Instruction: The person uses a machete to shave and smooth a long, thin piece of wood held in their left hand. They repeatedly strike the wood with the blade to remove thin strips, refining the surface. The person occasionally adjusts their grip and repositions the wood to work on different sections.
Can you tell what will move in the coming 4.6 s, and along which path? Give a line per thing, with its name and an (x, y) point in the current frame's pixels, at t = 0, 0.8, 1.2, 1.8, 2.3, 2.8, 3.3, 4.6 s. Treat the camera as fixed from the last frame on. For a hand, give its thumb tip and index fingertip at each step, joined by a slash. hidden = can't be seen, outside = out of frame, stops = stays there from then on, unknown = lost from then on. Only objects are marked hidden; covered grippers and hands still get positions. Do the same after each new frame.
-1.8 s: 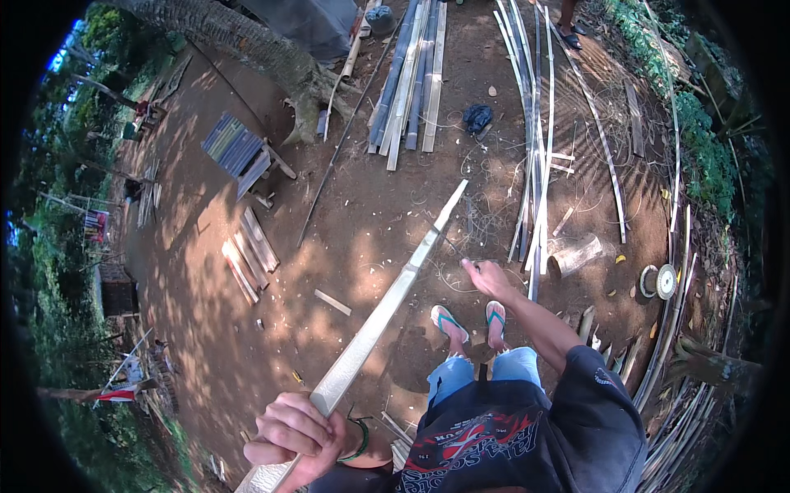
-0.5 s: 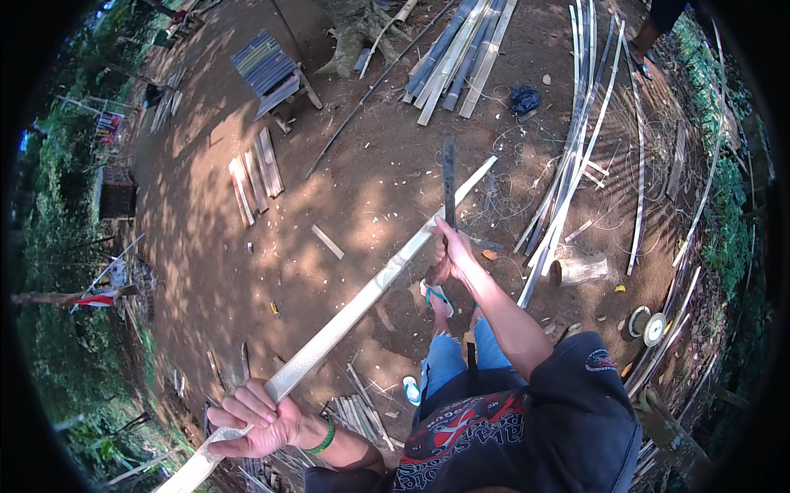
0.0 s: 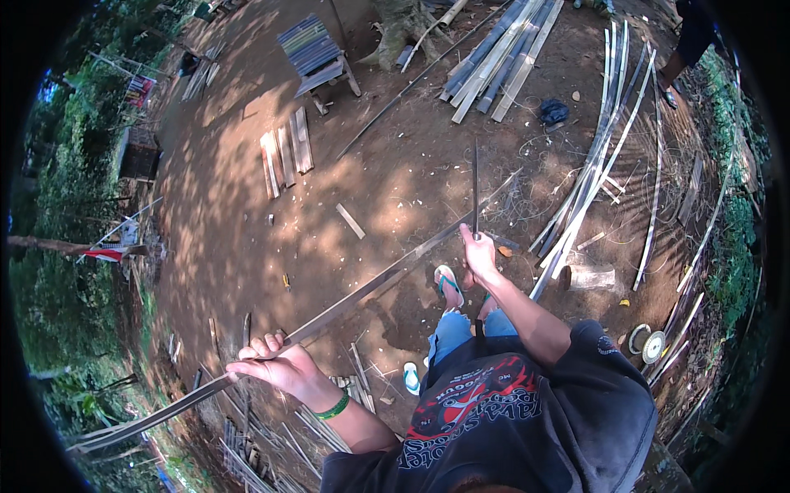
long thin bamboo strip: (331, 313) (362, 307) (385, 284) (395, 260) (409, 247) (432, 241) (436, 220) (393, 204)
machete: (475, 201) (350, 289) (371, 263) (476, 211) (491, 214) (529, 204) (418, 239) (529, 224)
left hand: (224, 375)/(258, 364) (239, 413)/(288, 376) (240, 419)/(294, 380) (226, 410)/(283, 373) (220, 406)/(280, 368) (210, 401)/(278, 368) (190, 388)/(261, 350) (174, 312)/(222, 275)
right hand: (459, 228)/(463, 246) (443, 308)/(451, 308) (445, 291)/(457, 295) (489, 255)/(492, 269) (510, 243)/(514, 258) (535, 226)/(544, 246) (486, 262)/(485, 264) (536, 248)/(536, 269)

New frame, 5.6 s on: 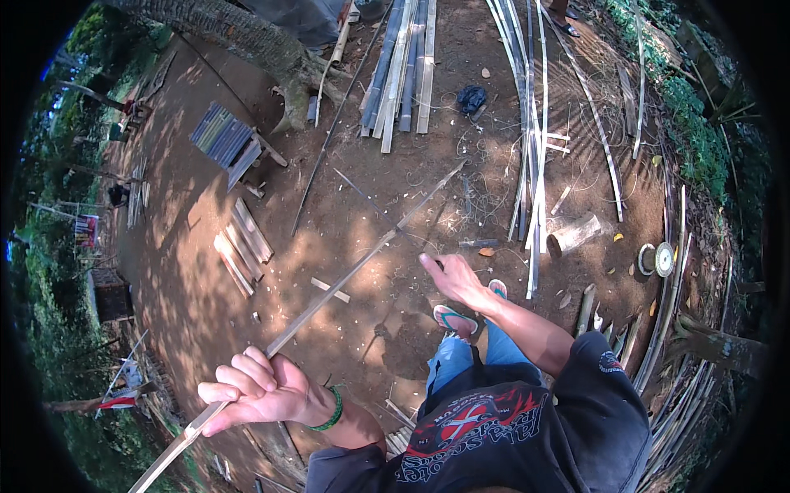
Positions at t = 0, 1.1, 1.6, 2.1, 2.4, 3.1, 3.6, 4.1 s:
long thin bamboo strip: (309, 313) (351, 238) (359, 209) (305, 256) (273, 337) (318, 328) (364, 236) (372, 209)
machete: (389, 219) (447, 183) (482, 180) (450, 221) (413, 207) (414, 226) (420, 205) (419, 211)
left hand: (208, 433)/(235, 393) (169, 431)/(208, 393) (137, 404)/(181, 367) (154, 378)/(170, 344) (202, 413)/(203, 381) (245, 403)/(275, 387) (199, 376)/(252, 361) (172, 337)/(230, 344)
right hand: (424, 260)/(437, 276) (468, 207)/(475, 223) (494, 199)/(505, 216) (449, 255)/(458, 267) (407, 244)/(415, 252) (435, 269)/(455, 277) (457, 233)/(462, 234) (460, 222)/(466, 223)

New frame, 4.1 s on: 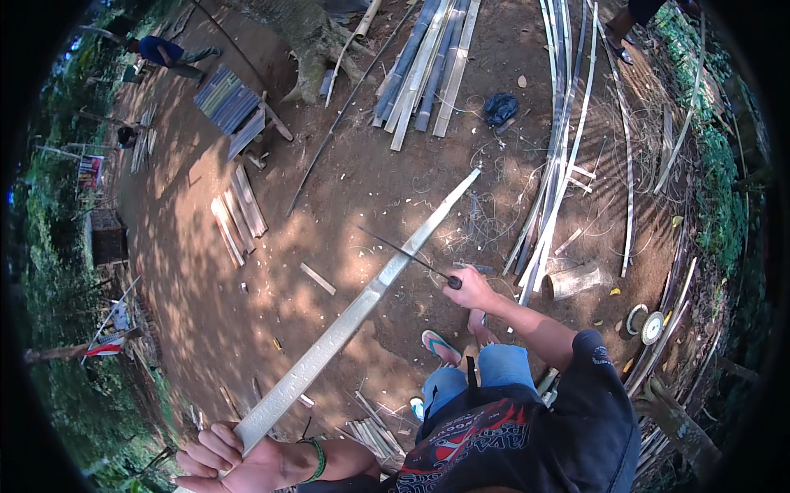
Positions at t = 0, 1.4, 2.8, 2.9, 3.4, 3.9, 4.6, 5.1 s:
long thin bamboo strip: (339, 333) (363, 340) (321, 276) (305, 283) (346, 287) (358, 249) (391, 251) (382, 249)
machete: (411, 256) (437, 243) (256, 328) (272, 339) (340, 258) (336, 339) (402, 165) (411, 165)
left hand: (179, 478)/(218, 477) (243, 460)/(255, 455) (321, 382)/(342, 382) (314, 386)/(341, 388) (334, 394)/(352, 405) (342, 397)/(360, 402) (354, 408)/(358, 405) (352, 415)/(354, 416)
right hand: (451, 279)/(457, 279) (410, 267)/(414, 271) (333, 382)/(361, 378) (351, 382)/(370, 381) (437, 325)/(450, 317) (428, 347)/(438, 341) (502, 246)/(519, 238) (530, 233)/(541, 226)

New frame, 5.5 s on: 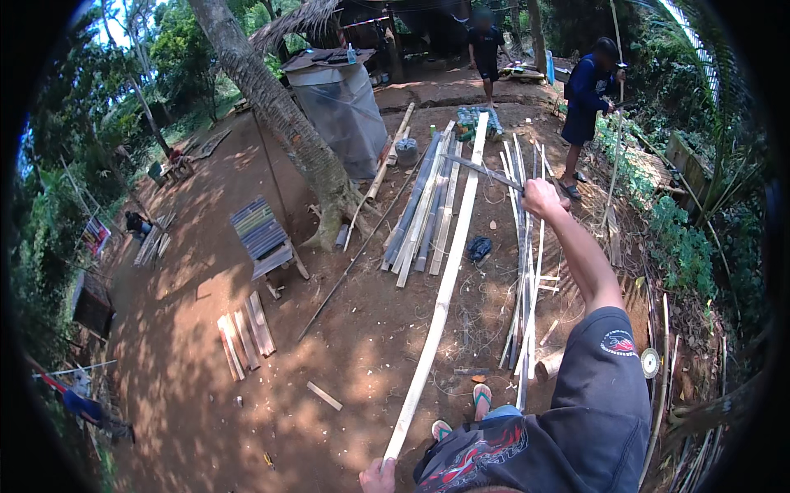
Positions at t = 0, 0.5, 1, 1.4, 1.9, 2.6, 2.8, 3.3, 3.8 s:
long thin bamboo strip: (447, 283) (453, 305) (437, 282) (426, 285) (400, 278) (320, 286) (313, 300) (314, 299) (301, 303)
machete: (485, 171) (499, 192) (470, 242) (449, 229) (417, 221) (319, 367) (297, 276) (299, 322) (313, 312)
left hand: (385, 461)/(388, 464) (389, 463)/(384, 463) (392, 434)/(406, 443) (390, 424)/(412, 441) (388, 411)/(406, 413) (354, 417)/(356, 422) (359, 433)/(356, 433) (348, 434)/(347, 433) (320, 443)/(323, 447)
right hand: (523, 202)/(529, 202) (525, 218)/(531, 216) (466, 279)/(460, 279) (433, 276)/(434, 274) (399, 298)/(406, 294) (373, 340)/(376, 331) (353, 293)/(360, 287) (340, 300)/(345, 293) (344, 273)/(345, 266)

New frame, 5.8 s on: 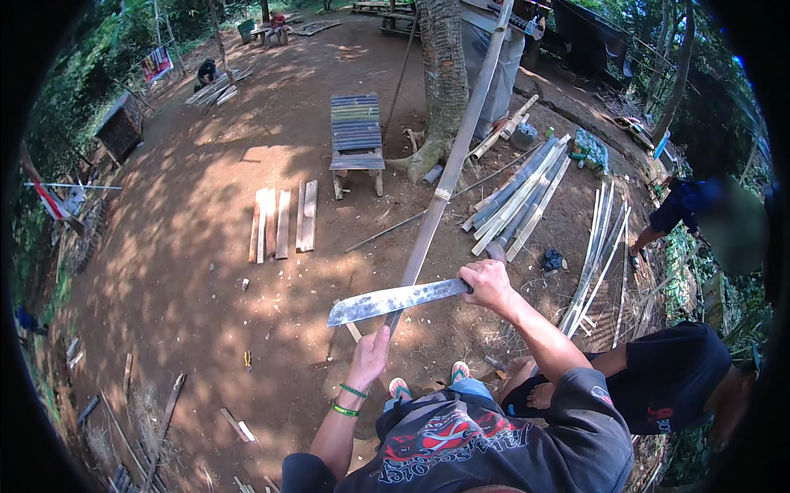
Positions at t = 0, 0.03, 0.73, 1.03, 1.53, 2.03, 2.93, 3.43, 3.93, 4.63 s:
long thin bamboo strip: (439, 200) (439, 197) (464, 212) (482, 214) (485, 207) (502, 221) (518, 240) (522, 248) (524, 242) (539, 221)
machete: (401, 297) (398, 294) (479, 189) (447, 261) (462, 228) (469, 246) (581, 154) (539, 182) (539, 209) (550, 207)
left hand: (384, 326)/(384, 350) (384, 322)/(385, 347) (400, 338)/(396, 367) (403, 331)/(397, 359) (410, 334)/(403, 359) (405, 342)/(396, 366) (421, 343)/(418, 355) (480, 292)/(472, 314) (475, 289)/(463, 316) (472, 294)/(461, 323)
right hand: (461, 289)/(467, 282) (459, 292)/(466, 285) (500, 245)/(505, 247) (497, 274)/(505, 268) (513, 257)/(520, 257) (525, 258)/(532, 256) (552, 200)/(550, 205) (542, 249)/(549, 255) (545, 272)/(552, 275) (572, 263)/(576, 268)

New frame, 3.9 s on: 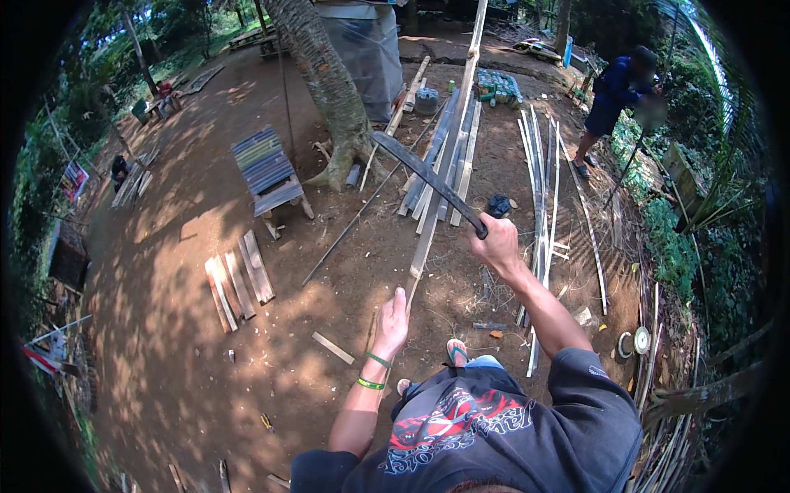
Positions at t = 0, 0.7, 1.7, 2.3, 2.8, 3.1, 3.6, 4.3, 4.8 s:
long thin bamboo strip: (431, 219) (437, 192) (457, 181) (440, 221) (420, 218) (426, 219) (418, 209) (464, 235) (459, 229)
machete: (432, 180) (443, 172) (433, 217) (548, 93) (413, 274) (387, 277) (389, 249) (478, 162) (495, 152)
left hand: (400, 288)/(403, 316) (399, 294)/(404, 324) (419, 307)/(421, 333) (416, 323)/(420, 340) (421, 294)/(432, 290) (427, 291)/(433, 302) (419, 293)/(425, 309) (440, 321)/(441, 336) (431, 331)/(431, 344)
right hand: (466, 239)/(476, 239) (492, 216)/(499, 220) (504, 207)/(511, 210) (560, 141)/(565, 144) (473, 286)/(481, 281) (452, 281)/(460, 274) (455, 253)/(462, 246) (512, 208)/(517, 209) (524, 194)/(530, 197)

